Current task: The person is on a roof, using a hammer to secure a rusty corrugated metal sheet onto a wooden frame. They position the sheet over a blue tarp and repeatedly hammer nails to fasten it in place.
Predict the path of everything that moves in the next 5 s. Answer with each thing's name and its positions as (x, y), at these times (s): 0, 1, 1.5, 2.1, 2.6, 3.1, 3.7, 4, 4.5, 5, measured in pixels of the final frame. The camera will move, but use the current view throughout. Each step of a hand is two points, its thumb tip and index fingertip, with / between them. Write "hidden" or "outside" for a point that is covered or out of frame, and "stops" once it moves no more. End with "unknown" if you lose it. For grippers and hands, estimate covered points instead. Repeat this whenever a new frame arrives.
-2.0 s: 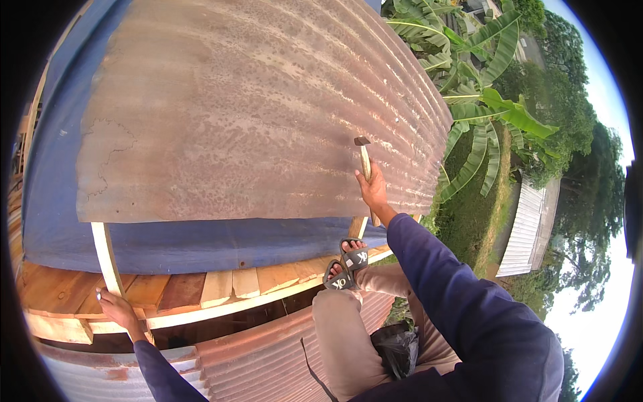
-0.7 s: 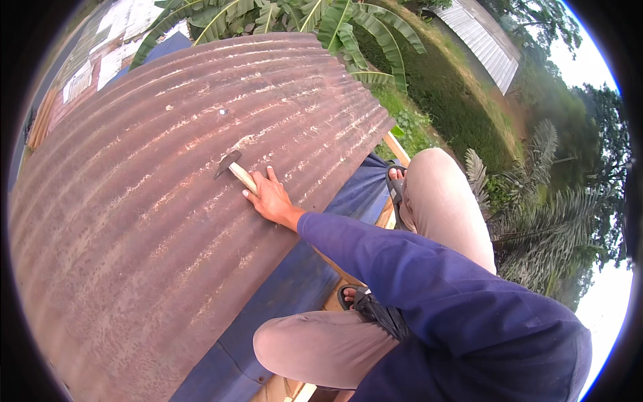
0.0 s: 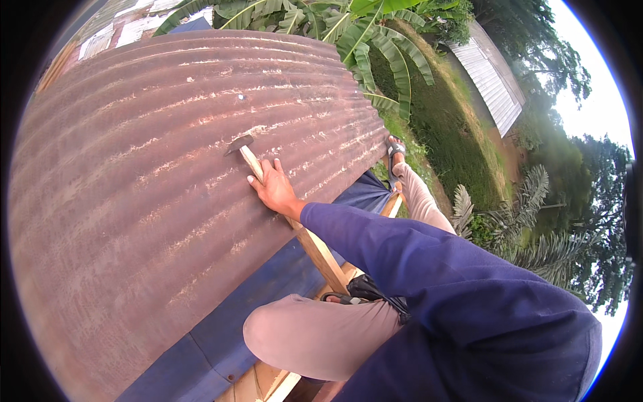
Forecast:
wooden-handled hammer: (254, 165) (262, 163) (253, 168) (260, 174) (260, 181) (261, 182) (269, 181) (288, 157) (322, 140) (290, 81)
silver roofing nail: hidden hidden (196, 106) (203, 68) (200, 49) (194, 55) (199, 48) stops
right hand: (251, 178)/(259, 166) (261, 177)/(270, 170) (262, 180)/(264, 171) (270, 183)/(265, 168) (271, 192)/(264, 170) (274, 196)/(264, 171) (278, 191)/(268, 171) (288, 157)/(281, 164) (321, 137)/(312, 138) (292, 86)/(287, 77)

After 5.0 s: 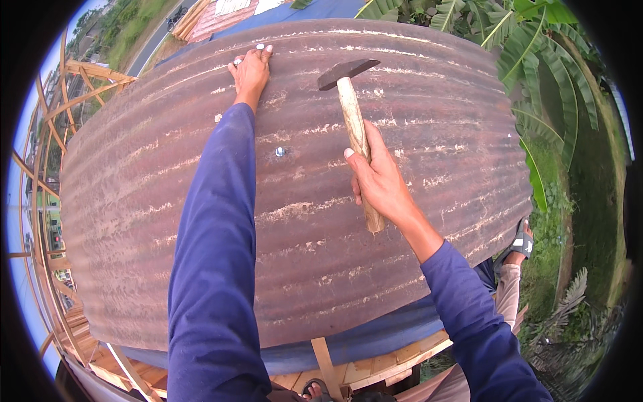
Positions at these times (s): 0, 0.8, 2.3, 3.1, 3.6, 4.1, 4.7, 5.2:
wooden-handled hammer: (357, 136) (286, 62) (289, 66) (300, 68) (286, 67) (442, 257) (302, 72) (270, 38)
left hand: (270, 48)/(259, 53) (269, 50)/(261, 56) (269, 52)/(256, 52) (269, 54)/(260, 51) (266, 54)/(260, 54) (256, 81)/(247, 63) (246, 91)/(234, 79) (245, 90)/(232, 79)
right hand: (353, 151)/(360, 122) (282, 66)/(287, 49) (290, 71)/(296, 47) (298, 78)/(305, 53) (288, 78)/(293, 67) (435, 279)/(442, 250) (299, 86)/(307, 68) (263, 53)/(277, 35)

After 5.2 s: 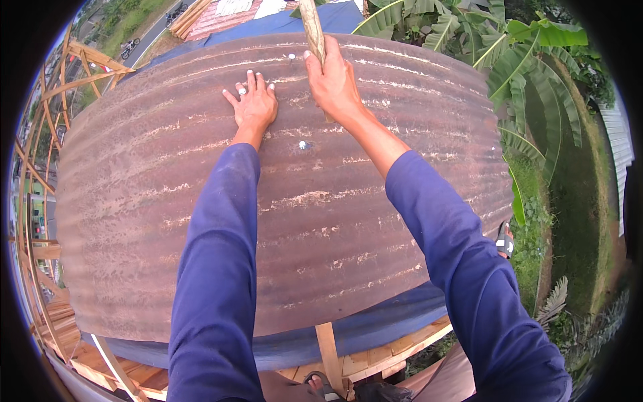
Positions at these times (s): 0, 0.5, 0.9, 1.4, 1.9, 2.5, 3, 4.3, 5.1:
wooden-handled hammer: (315, 42) (330, 27) (324, 42) (335, 43) (341, 40) (367, 158) (356, 169) (343, 44) (325, 42)
left hand: (270, 86)/(256, 74) (272, 86)/(260, 73) (277, 87)/(265, 75) (278, 89)/(267, 76) (273, 88)/(263, 77) (277, 89)/(273, 72) (345, 304)/(333, 273) (351, 312)/(337, 275) (354, 311)/(341, 276)
right hand: (309, 54)/(321, 41) (316, 34)/(329, 33) (316, 54)/(330, 57) (321, 55)/(332, 57) (325, 55)/(335, 58) (353, 176)/(365, 169) (352, 187)/(360, 174) (316, 45)/(324, 47) (305, 59)/(319, 60)

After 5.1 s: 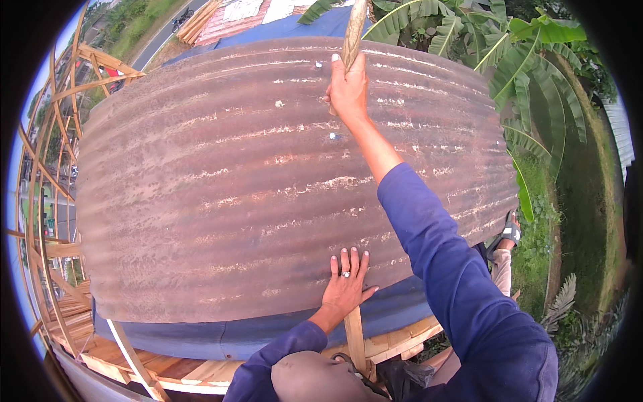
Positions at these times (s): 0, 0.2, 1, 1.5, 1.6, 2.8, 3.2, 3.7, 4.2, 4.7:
wooden-handled hammer: (351, 48) (363, 72) (375, 62) (362, 69) (343, 76) (334, 79) (337, 73) (336, 86) (332, 86) (339, 81)
right hand: (334, 63)/(345, 63) (342, 77)/(350, 79) (354, 66)/(358, 70) (341, 74)/(345, 80) (341, 82)/(347, 87) (326, 83)/(332, 90) (325, 83)/(332, 89) (330, 94)/(338, 99) (324, 92)/(332, 99) (328, 86)/(332, 93)

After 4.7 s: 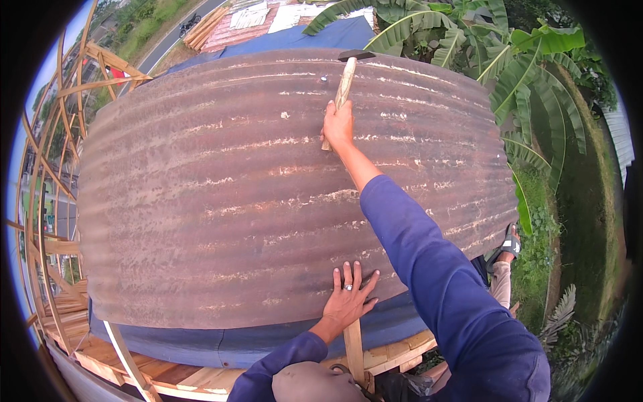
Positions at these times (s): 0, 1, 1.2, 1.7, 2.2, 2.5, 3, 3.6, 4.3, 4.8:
wooden-handled hammer: (342, 95) (342, 90) (338, 100) (355, 82) (339, 95) (337, 99) (349, 85) (349, 89) (357, 91) (333, 92)
right hand: (331, 101)/(334, 108) (333, 96)/(338, 103) (329, 104)/(334, 111) (339, 89)/(342, 95) (330, 100)/(336, 106) (331, 99)/(336, 107) (330, 95)/(336, 98) (337, 94)/(343, 102) (340, 94)/(346, 101) (329, 97)/(335, 105)

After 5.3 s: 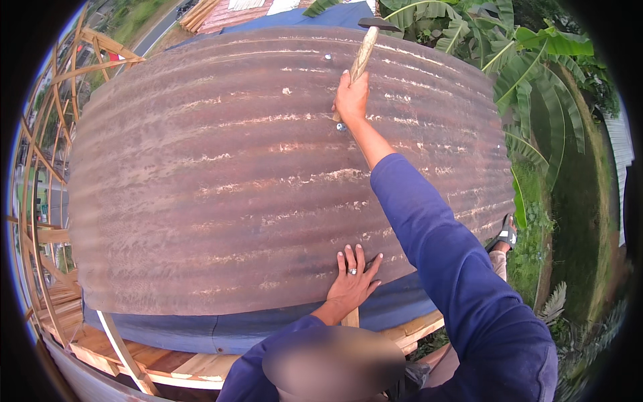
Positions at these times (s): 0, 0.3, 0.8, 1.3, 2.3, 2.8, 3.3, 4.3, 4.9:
wooden-handled hammer: (359, 65) (360, 63) (343, 65) (344, 79) (342, 68) (320, 79) (398, 172) (402, 258) (402, 258)
right hand: (345, 70)/(348, 79) (343, 72)/(348, 76) (334, 71)/(340, 78) (337, 84)/(344, 92) (332, 76)/(339, 84) (315, 88)/(323, 93) (393, 191)/(400, 187) (400, 282)/(408, 273) (399, 281)/(408, 276)

